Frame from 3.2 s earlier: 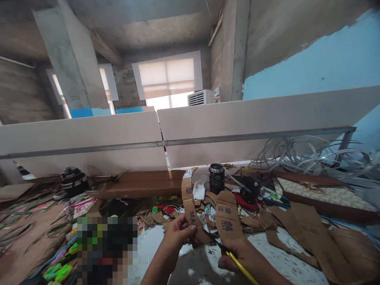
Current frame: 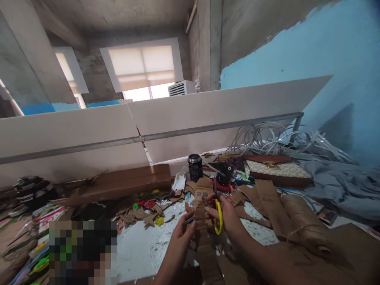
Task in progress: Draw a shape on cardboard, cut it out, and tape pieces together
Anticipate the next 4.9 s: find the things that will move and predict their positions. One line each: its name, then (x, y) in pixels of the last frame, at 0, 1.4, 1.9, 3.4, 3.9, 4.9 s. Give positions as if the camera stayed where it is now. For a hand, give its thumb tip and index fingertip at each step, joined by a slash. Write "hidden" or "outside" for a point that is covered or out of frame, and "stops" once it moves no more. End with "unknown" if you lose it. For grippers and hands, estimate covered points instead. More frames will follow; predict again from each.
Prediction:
curved cardboard strip: (203, 234) (190, 201) (186, 194) (187, 201) (186, 206) (196, 231)
scissors with yellow and red handles: (217, 208) (225, 201) (226, 197) hidden hidden (215, 219)
left hand: (199, 221)/(198, 214) (167, 209)/(165, 218) (154, 202)/(163, 208) (165, 209)/(165, 211) (165, 209)/(169, 206) (186, 222)/(193, 230)
right hand: (202, 207)/(208, 201) (210, 199)/(216, 196) (212, 200)/(219, 192) unknown

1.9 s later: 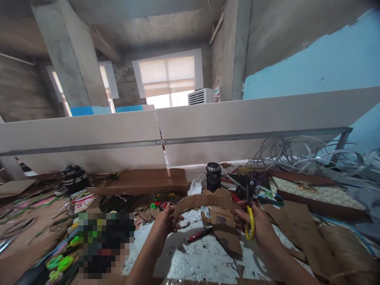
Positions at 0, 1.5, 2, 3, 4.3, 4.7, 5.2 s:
curved cardboard strip: (205, 200) (205, 208) (204, 213) (215, 240) (201, 225) (200, 228) (200, 232)
scissors with yellow and red handles: (249, 212) hidden hidden (237, 233) (234, 226) (233, 218) (223, 232)
left hand: (173, 203)/(180, 210) (183, 212)/(182, 213) (183, 211)/(187, 210) (207, 228)/(212, 239) (196, 214)/(194, 213) (200, 224)/(195, 223) (197, 227)/(195, 227)

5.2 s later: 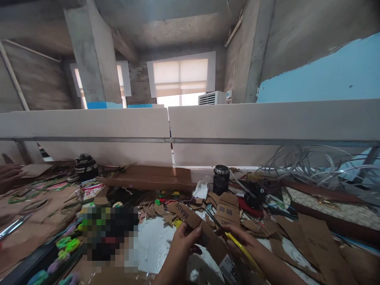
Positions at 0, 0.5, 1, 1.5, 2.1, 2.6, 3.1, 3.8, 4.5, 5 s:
curved cardboard strip: (205, 233) (206, 233) (207, 235) (208, 237) (209, 237) (209, 238) (214, 242) (213, 241) (214, 245) (215, 245)
scissors with yellow and red handles: (229, 235) (228, 244) (226, 245) (226, 247) (227, 240) (226, 247) stops
left hand: (203, 227)/(199, 227) (204, 227)/(200, 226) (206, 229)/(201, 230) (205, 230)/(202, 228) (204, 230)/(203, 228) (208, 231)/(211, 226) (212, 239)/(215, 235) (211, 235)/(213, 231) (212, 237)/(215, 236) (213, 239)/(216, 237)
right hand: (222, 239)/(215, 236) (223, 250)/(214, 245) (220, 253)/(207, 244) (217, 253)/(216, 261) (217, 250)/(209, 244) (220, 263)/(205, 236) (213, 252)/(205, 239) (213, 258)/(211, 249) (215, 249)/(211, 256) (214, 247)/(206, 247)

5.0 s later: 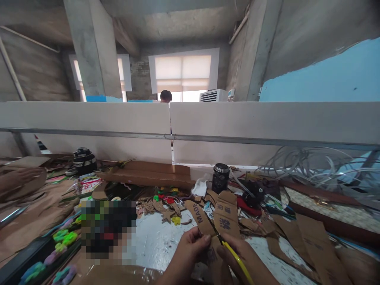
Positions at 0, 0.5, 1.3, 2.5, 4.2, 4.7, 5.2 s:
curved cardboard strip: (213, 241) (213, 242) (216, 241) (202, 212) (200, 187) (224, 264) outside
scissors with yellow and red handles: (226, 244) (227, 242) (228, 240) (245, 225) (248, 229) (277, 263) (277, 263)
left hand: (211, 236)/(214, 234) (212, 237)/(216, 233) (217, 246)/(222, 243) (174, 201)/(184, 213) (174, 201)/(173, 197) (185, 266)/(181, 249) unknown

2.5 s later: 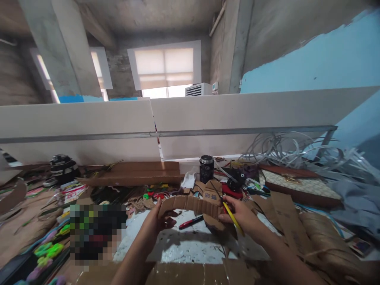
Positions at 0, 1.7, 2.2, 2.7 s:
curved cardboard strip: (190, 203) (187, 181) (211, 246) (207, 268)
scissors with yellow and red handles: (227, 208) (231, 212) (254, 236) (254, 236)
left hand: (162, 197)/(173, 207) (162, 198)/(161, 194) (173, 255)/(170, 241) unknown
right hand: (218, 218)/(218, 207) (232, 218)/(225, 209) outside/(257, 268) outside

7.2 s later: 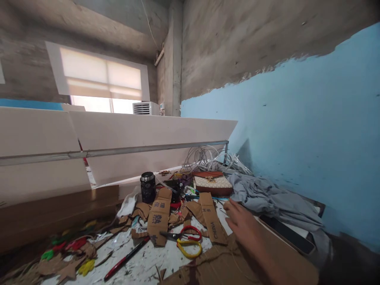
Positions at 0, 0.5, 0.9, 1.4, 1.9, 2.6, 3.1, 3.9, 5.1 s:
wide cardboard piece with printed code: (159, 216) (159, 214) (158, 209) (171, 198) (167, 217) stops
thin white tape roll: hidden hidden hidden hidden hidden (144, 223) (143, 229) (137, 241) (131, 257)
right hand: (230, 218)/(223, 210) (159, 250)/(159, 222) (168, 221)/(165, 222) (188, 199)/(187, 195) (162, 223)/(155, 225) (148, 219)/(151, 222) (152, 225)/(152, 225) (150, 233)/(148, 232) (134, 270)/(134, 280)

